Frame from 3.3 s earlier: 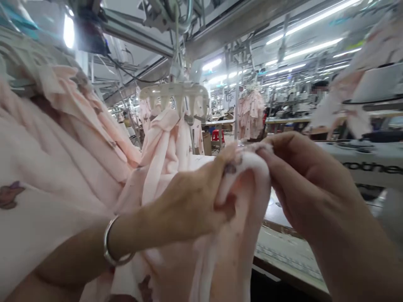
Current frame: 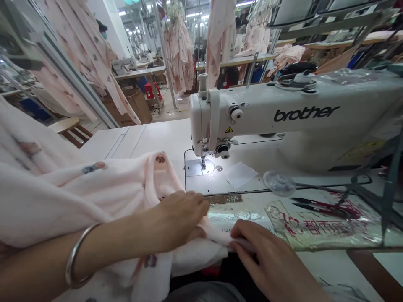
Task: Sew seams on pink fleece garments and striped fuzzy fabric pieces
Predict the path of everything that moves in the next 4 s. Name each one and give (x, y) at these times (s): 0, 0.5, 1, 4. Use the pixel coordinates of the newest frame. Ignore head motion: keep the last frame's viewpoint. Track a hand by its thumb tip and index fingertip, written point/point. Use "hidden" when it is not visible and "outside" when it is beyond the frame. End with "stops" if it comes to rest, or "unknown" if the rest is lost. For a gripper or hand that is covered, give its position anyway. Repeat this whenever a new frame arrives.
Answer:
pink fleece garment with bear print: (110, 201) (131, 213) (140, 202) (128, 161)
left hand: (205, 234)/(203, 221) (218, 222)/(213, 214) (216, 213)/(213, 213) (201, 163)/(196, 165)
right hand: (239, 243)/(235, 248) (226, 217)/(231, 215) (233, 217)/(228, 207) (215, 184)/(202, 185)

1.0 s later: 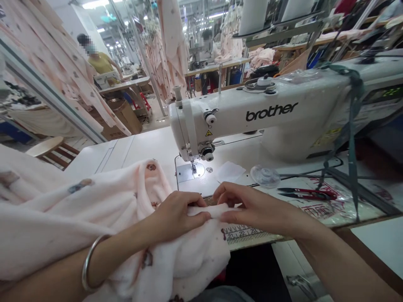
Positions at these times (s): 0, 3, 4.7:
pink fleece garment with bear print: (113, 216) (112, 177) (105, 187)
left hand: (208, 215)/(205, 216) (190, 168)/(186, 170) (177, 162)/(175, 166)
right hand: (223, 217)/(218, 207) (206, 186)/(194, 190) (201, 190)/(186, 181)

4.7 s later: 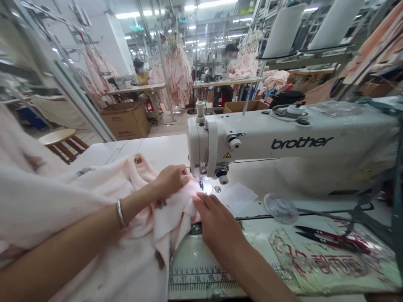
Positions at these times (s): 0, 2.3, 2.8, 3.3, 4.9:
pink fleece garment with bear print: (107, 210) (31, 95) (31, 95) (31, 95) hidden

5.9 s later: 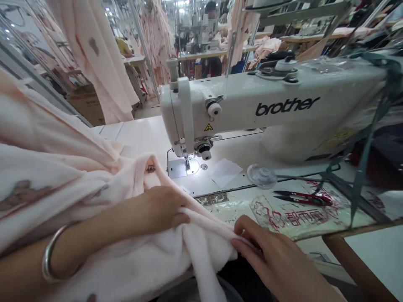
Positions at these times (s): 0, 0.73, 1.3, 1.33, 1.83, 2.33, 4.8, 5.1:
pink fleece garment with bear print: (113, 210) (123, 199) (129, 196) (130, 196) (119, 201) (110, 198) (80, 187) (47, 194)
left hand: (188, 218)/(183, 219) (219, 221)/(221, 206) (224, 217)/(214, 218) (224, 217)/(214, 219) (219, 215)/(218, 215) (195, 176)/(185, 182) (184, 163)/(180, 166) (169, 163)/(170, 159)
right hand: (238, 238)/(238, 241) (227, 217)/(230, 215) (230, 214)/(238, 212) (230, 214)/(238, 212) (231, 218)/(227, 214) (200, 177)/(206, 178) unknown

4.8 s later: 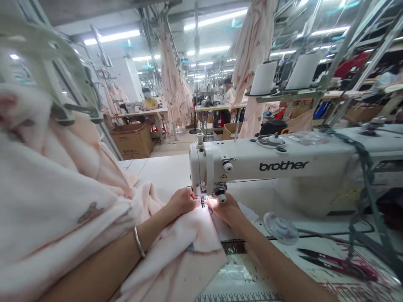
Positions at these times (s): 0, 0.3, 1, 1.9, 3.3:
pink fleece garment with bear print: (107, 214) (86, 217) (80, 219) stops
left hand: (199, 202)/(195, 205) (188, 201)/(188, 197) (193, 203)/(187, 204) (185, 191)/(194, 186) (180, 174)/(183, 175)

